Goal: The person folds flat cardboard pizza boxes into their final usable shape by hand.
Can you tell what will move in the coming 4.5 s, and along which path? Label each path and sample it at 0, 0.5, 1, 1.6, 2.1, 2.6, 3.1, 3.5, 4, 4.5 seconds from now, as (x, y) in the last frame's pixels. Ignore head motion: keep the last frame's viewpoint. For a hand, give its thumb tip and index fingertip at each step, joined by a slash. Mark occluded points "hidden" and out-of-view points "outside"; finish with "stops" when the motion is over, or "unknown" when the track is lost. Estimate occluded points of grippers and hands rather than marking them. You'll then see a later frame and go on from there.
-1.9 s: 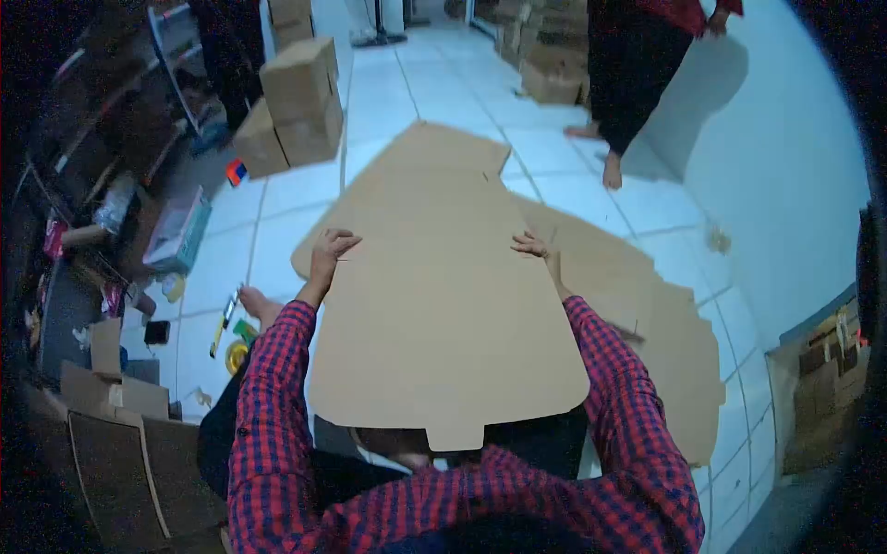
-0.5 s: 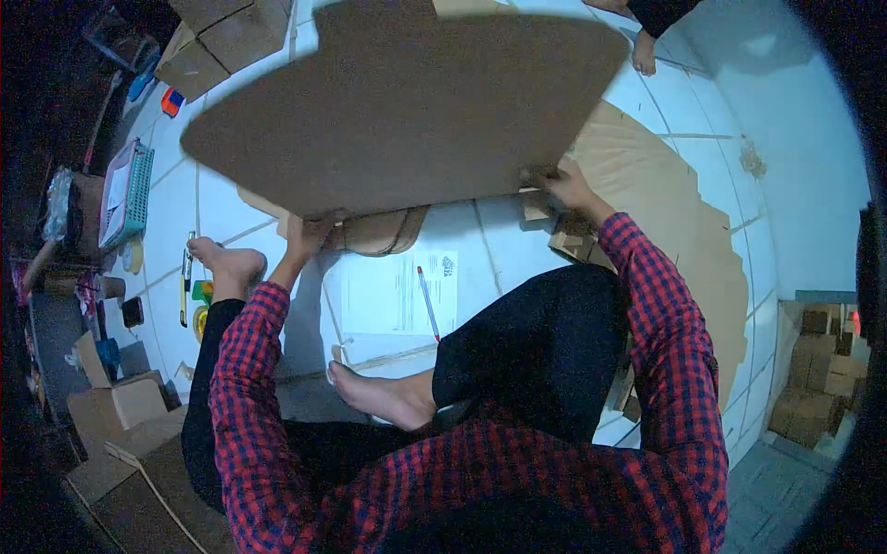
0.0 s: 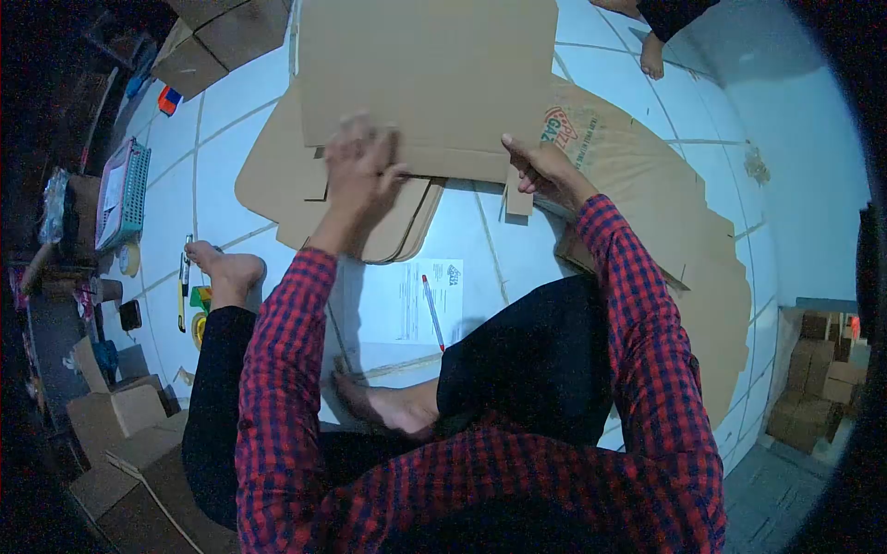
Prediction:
flat brown cardboard pizza box blank: (427, 83) (446, 96) (490, 120) (503, 121) (450, 130) (447, 123) (495, 127) (724, 280) (712, 355) (702, 358)
left hand: (397, 164)/(379, 122) (445, 147)/(439, 114) (428, 202)/(422, 158) unknown
right hand: (508, 137)/(519, 169) (542, 200)/(548, 208) (522, 211)/(523, 209) (520, 193)/(520, 199) (528, 189)/(529, 177) (558, 186)/(557, 176) (569, 198)/(571, 174) (675, 394)/(684, 375) (653, 414)/(652, 414) (624, 416)/(629, 408)

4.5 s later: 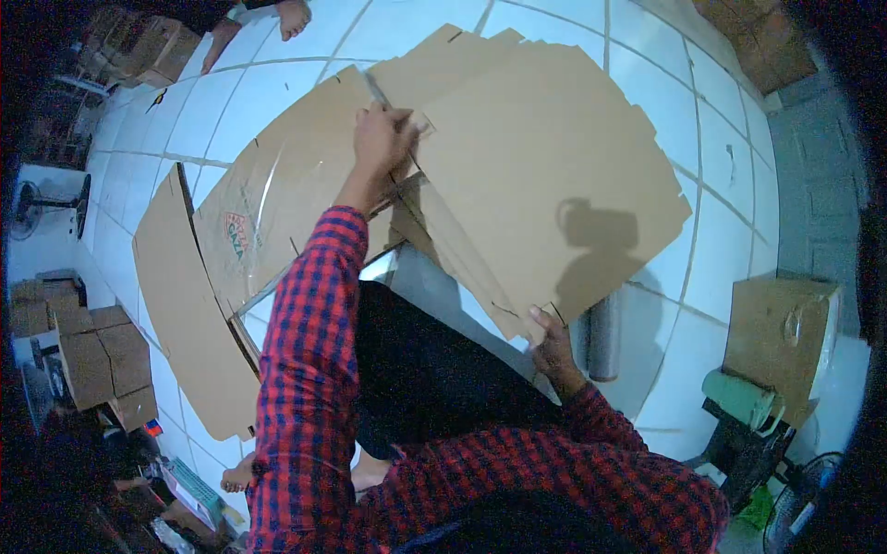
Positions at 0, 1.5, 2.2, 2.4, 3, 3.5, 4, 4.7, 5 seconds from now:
flat brown cardboard pizza box blank: (541, 180) (548, 160) (514, 176) (468, 182) stops
flat brown cardboard pizza box blank: (187, 298) (187, 298) (187, 298) (187, 298) (203, 322) (198, 339) (197, 336) (194, 345) (201, 352)
left hand: (413, 130)/(408, 119) (393, 185)/(402, 144) (403, 208)/(395, 149) (298, 286)/(277, 260) (222, 422)/(210, 433) (226, 429)/(218, 435) (222, 432)/(228, 438) (207, 442)/(212, 444) (227, 455)/(227, 451)
right hand: (527, 323)/(536, 303) (503, 291)/(513, 230) (485, 278)/(484, 237) (489, 269)/(484, 234) (345, 286)/(337, 267) (238, 378)/(241, 359) (237, 382)/(237, 357) (228, 379)/(226, 359) (236, 349)/(237, 327)

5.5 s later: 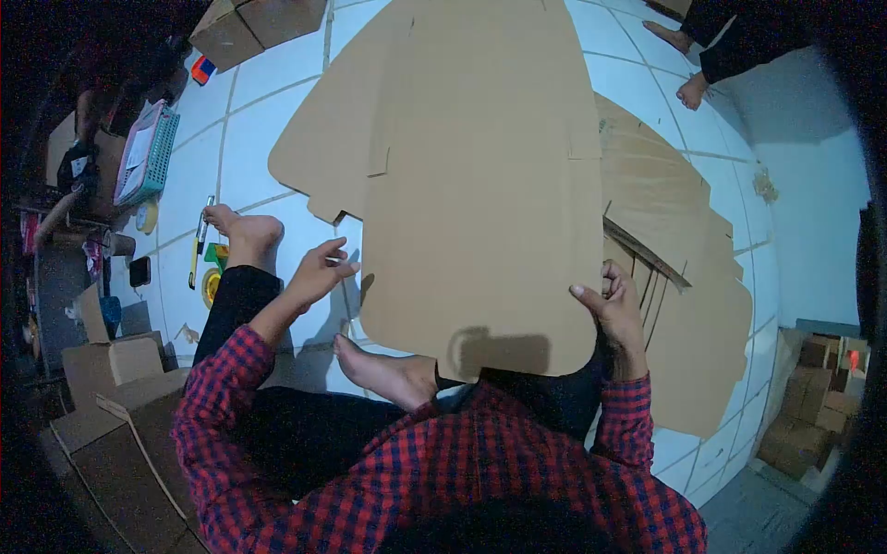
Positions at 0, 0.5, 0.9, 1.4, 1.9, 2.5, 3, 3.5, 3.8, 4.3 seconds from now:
flat brown cardboard pizza box blank: (482, 180) (489, 193) (462, 191) (456, 206) (443, 203) (451, 211) (454, 221) (443, 100) (442, 92) (451, 109)
left hand: (352, 269)/(344, 238) (359, 266)/(353, 259) (304, 235)/(294, 192) (302, 257)/(303, 231) (285, 237)/(286, 221) (277, 281)/(304, 240) (351, 210)/(356, 184) (364, 197)/(359, 190) (370, 163)/(345, 153) (385, 158)/(374, 126)
right hand: (576, 286)/(584, 270) (582, 296)/(594, 292) (613, 206)/(624, 166) (585, 200)/(582, 173) (573, 209)/(574, 182) (574, 180)/(567, 154) (554, 210)/(549, 186) (542, 182)/(550, 177) (534, 151)/(558, 147) (523, 142)/(539, 113)

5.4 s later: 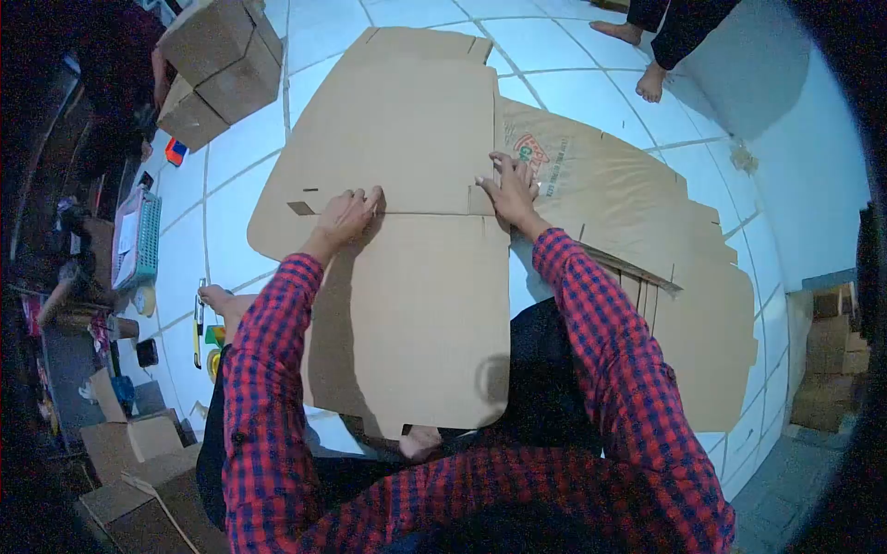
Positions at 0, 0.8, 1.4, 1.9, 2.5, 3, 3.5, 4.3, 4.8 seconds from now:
flat brown cardboard pizza box blank: (409, 145) (424, 129) (675, 261) (738, 372) (737, 371) (745, 375) (738, 369) (738, 366) (738, 389)
left hand: (369, 211)/(377, 186) (404, 197)/(426, 169) (377, 201)/(412, 193) (685, 235)/(672, 222) (691, 271)/(701, 256) (688, 284)/(692, 274) (661, 286)/(685, 277) (656, 285)/(686, 277) (637, 411)/(651, 386)
right hand: (480, 181)/(494, 156) (510, 170)/(500, 171) (617, 386)/(611, 359) (647, 426)/(642, 418) (654, 419)/(645, 413) (671, 432)/(687, 444) (657, 395)/(686, 367) (651, 387)/(677, 356) (656, 403)/(684, 389)

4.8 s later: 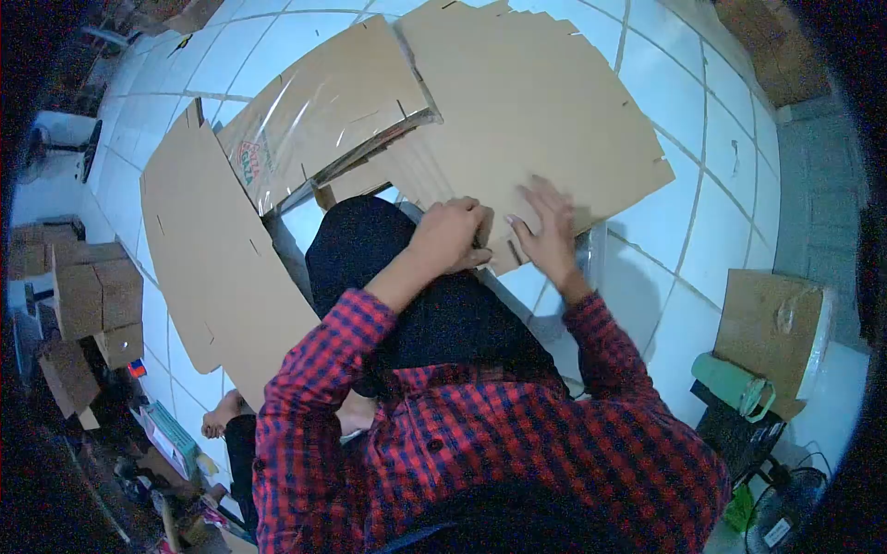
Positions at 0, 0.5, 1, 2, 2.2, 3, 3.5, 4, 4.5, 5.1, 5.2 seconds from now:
flat brown cardboard pizza box blank: (541, 138) (539, 132) (541, 126) (505, 114) (515, 110) (517, 96) stops
flat brown cardboard pizza box blank: (229, 270) (229, 270) (229, 270) (229, 270) (229, 270) (236, 292) (258, 312) (285, 296) (208, 252) (223, 250) (226, 250)
left hand: (485, 252)/(476, 217) (508, 258)/(506, 238) (497, 259)/(496, 242) (442, 288)/(434, 266) (249, 328)/(241, 325) (236, 388)/(240, 395) (220, 445)/(228, 444) (243, 375)/(227, 364) (234, 343)/(221, 344) unknown
right hand: (511, 223)/(529, 183) (523, 224)/(507, 221) (526, 207)/(512, 205) (499, 234)/(493, 234) (499, 244)/(487, 249) (280, 295)/(275, 262) (223, 242)/(204, 223) (275, 246)/(263, 246) (236, 230)/(257, 222) (299, 205)/(310, 192) (316, 208)/(322, 203)

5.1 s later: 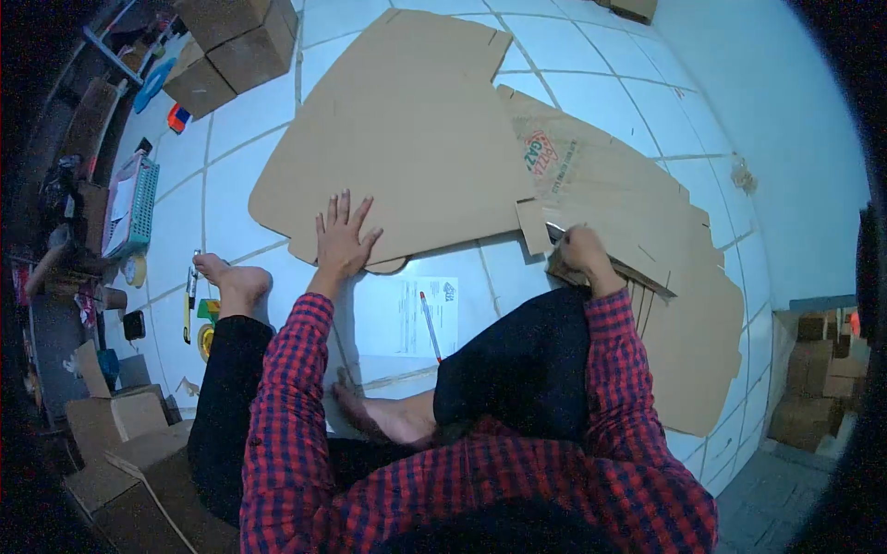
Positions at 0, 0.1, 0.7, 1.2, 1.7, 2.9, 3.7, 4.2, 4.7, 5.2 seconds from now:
flat brown cardboard pizza box blank: (417, 165) (417, 167) (416, 157) (426, 157) (439, 186) (699, 374) (702, 375) (704, 371) (696, 369) (693, 359)
right hand: (548, 242)/(558, 241) (553, 258)/(555, 257) (530, 205)/(525, 209) (520, 189)/(524, 184) (531, 257)/(525, 229) (623, 414)/(623, 408) (622, 409)/(618, 404) (621, 412)/(619, 408) (619, 404)/(619, 401) (605, 435)/(604, 435)

